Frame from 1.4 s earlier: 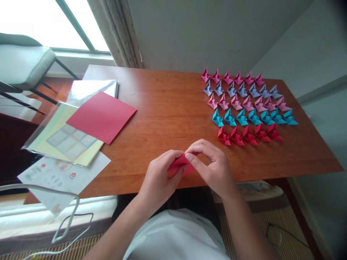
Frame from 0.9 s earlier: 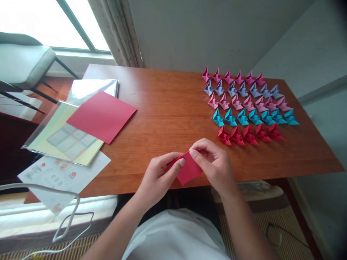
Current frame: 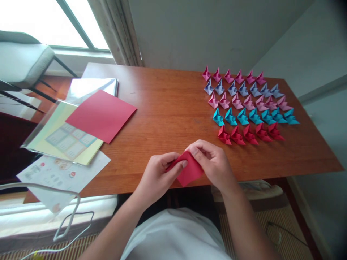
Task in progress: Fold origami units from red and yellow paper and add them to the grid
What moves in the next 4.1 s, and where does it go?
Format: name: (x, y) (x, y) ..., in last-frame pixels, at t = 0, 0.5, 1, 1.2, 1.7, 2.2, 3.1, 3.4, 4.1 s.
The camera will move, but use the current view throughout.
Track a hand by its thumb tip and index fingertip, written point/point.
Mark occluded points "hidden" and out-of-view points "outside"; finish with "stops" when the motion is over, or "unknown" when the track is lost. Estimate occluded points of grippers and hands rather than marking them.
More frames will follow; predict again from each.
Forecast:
small folded red paper: (186, 168) (185, 168) (183, 166) (181, 163) (179, 162) (178, 161) (183, 152) (182, 152) (180, 147)
left hand: (187, 163)/(184, 172) (186, 163)/(184, 170) (185, 159)/(184, 165) (183, 157)/(184, 160) (181, 155)/(183, 159) (181, 153)/(182, 158) (175, 151)/(175, 152) (169, 149)/(172, 150) (173, 156)/(181, 145)
right hand: (190, 149)/(187, 156) (187, 153)/(186, 159) (188, 152)/(187, 159) (187, 154)/(187, 160) (193, 147)/(187, 155) (189, 155)/(189, 160) (198, 149)/(197, 153) (195, 149)/(194, 151) (184, 135)/(181, 137)

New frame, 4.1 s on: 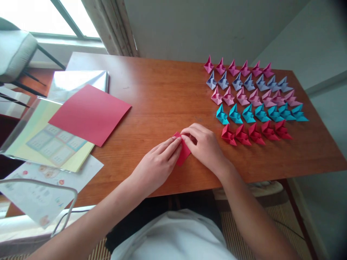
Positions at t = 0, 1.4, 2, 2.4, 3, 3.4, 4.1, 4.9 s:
left hand: (173, 159)/(182, 146) (167, 158)/(181, 149) (170, 156)/(182, 150) (170, 155)/(182, 149) (181, 159)/(181, 154) (177, 150)/(181, 151) (176, 151)/(181, 152) (176, 149)/(180, 144)
right hand: (185, 135)/(181, 138) (194, 142)/(190, 144) (194, 157)/(180, 145) (188, 156)/(181, 153) (185, 153)/(179, 155) (188, 153)/(183, 150) (194, 149)/(191, 152) (187, 147)/(186, 151)

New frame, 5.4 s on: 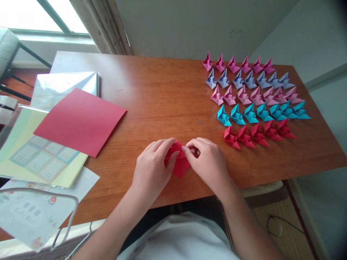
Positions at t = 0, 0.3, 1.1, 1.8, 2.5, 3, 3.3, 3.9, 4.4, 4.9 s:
left hand: (174, 151)/(177, 143) (173, 150)/(176, 145) (179, 165)/(184, 150) (186, 169)/(184, 152) (190, 176)/(187, 152) (210, 200)/(188, 154) (210, 200)/(197, 154) (209, 198)/(189, 154) (196, 196)/(183, 156) (172, 195)/(159, 158)
right hand: (185, 147)/(188, 154) (185, 147)/(187, 154) (186, 145)/(188, 153) (186, 141)/(187, 144) (178, 138)/(186, 142) (178, 139)/(185, 141) (179, 139)/(185, 142) (200, 166)/(189, 154) (200, 167)/(190, 154) (202, 164)/(190, 154)

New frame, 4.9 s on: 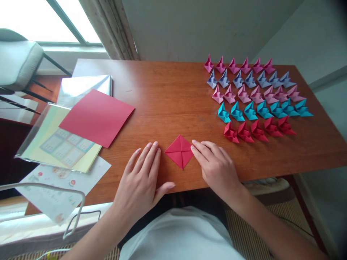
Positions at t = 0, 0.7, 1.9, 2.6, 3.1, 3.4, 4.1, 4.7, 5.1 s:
left hand: (174, 183)/(163, 149) (191, 172)/(183, 152) (199, 188)/(197, 148) (182, 162)/(185, 150) (186, 163)/(188, 154) (181, 154)/(184, 154) (174, 154)/(181, 146) (171, 157)/(182, 152) (169, 164)/(185, 154)
right hand: (202, 156)/(191, 147) (197, 150)/(196, 148) (200, 144)/(197, 151) (194, 150)/(195, 151) (197, 159)/(191, 149) (190, 167)/(185, 157) (193, 149)/(188, 146) (196, 155)/(187, 150) (195, 159)/(188, 159)

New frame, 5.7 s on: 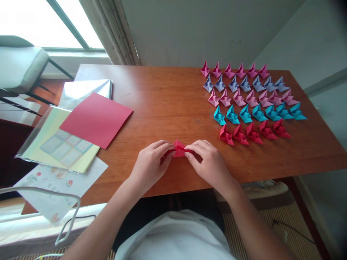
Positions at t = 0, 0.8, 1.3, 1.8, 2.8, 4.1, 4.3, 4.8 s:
left hand: (171, 152)/(176, 152) (169, 150)/(173, 146) (182, 173)/(188, 151) (187, 173)/(185, 150) (193, 179)/(185, 151) (194, 181)/(186, 152) (189, 183)/(186, 158) (184, 187)/(179, 162)
right hand: (187, 153)/(184, 153) (185, 147)/(186, 152) (185, 146)/(186, 152) (184, 144)/(181, 142) (180, 139)/(178, 142) stops

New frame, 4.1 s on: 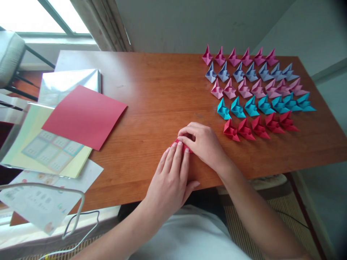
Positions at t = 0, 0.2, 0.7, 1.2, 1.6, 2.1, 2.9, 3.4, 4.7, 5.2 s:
left hand: (198, 180)/(188, 150) (192, 183)/(188, 157) (187, 188)/(182, 162) (191, 186)/(185, 159) (198, 179)/(189, 150) (198, 180)/(189, 150) (199, 181)/(188, 150) (206, 191)/(190, 150) (179, 190)/(170, 155) (177, 171)/(179, 150)
right hand: (181, 136)/(180, 140) (180, 137)/(180, 140) (180, 137)/(179, 141) (180, 136)/(179, 141) (181, 136)/(179, 140) (181, 136)/(180, 140) (187, 132)/(181, 134) (202, 142)/(194, 142) (202, 164)/(192, 153) (201, 154)/(191, 154)

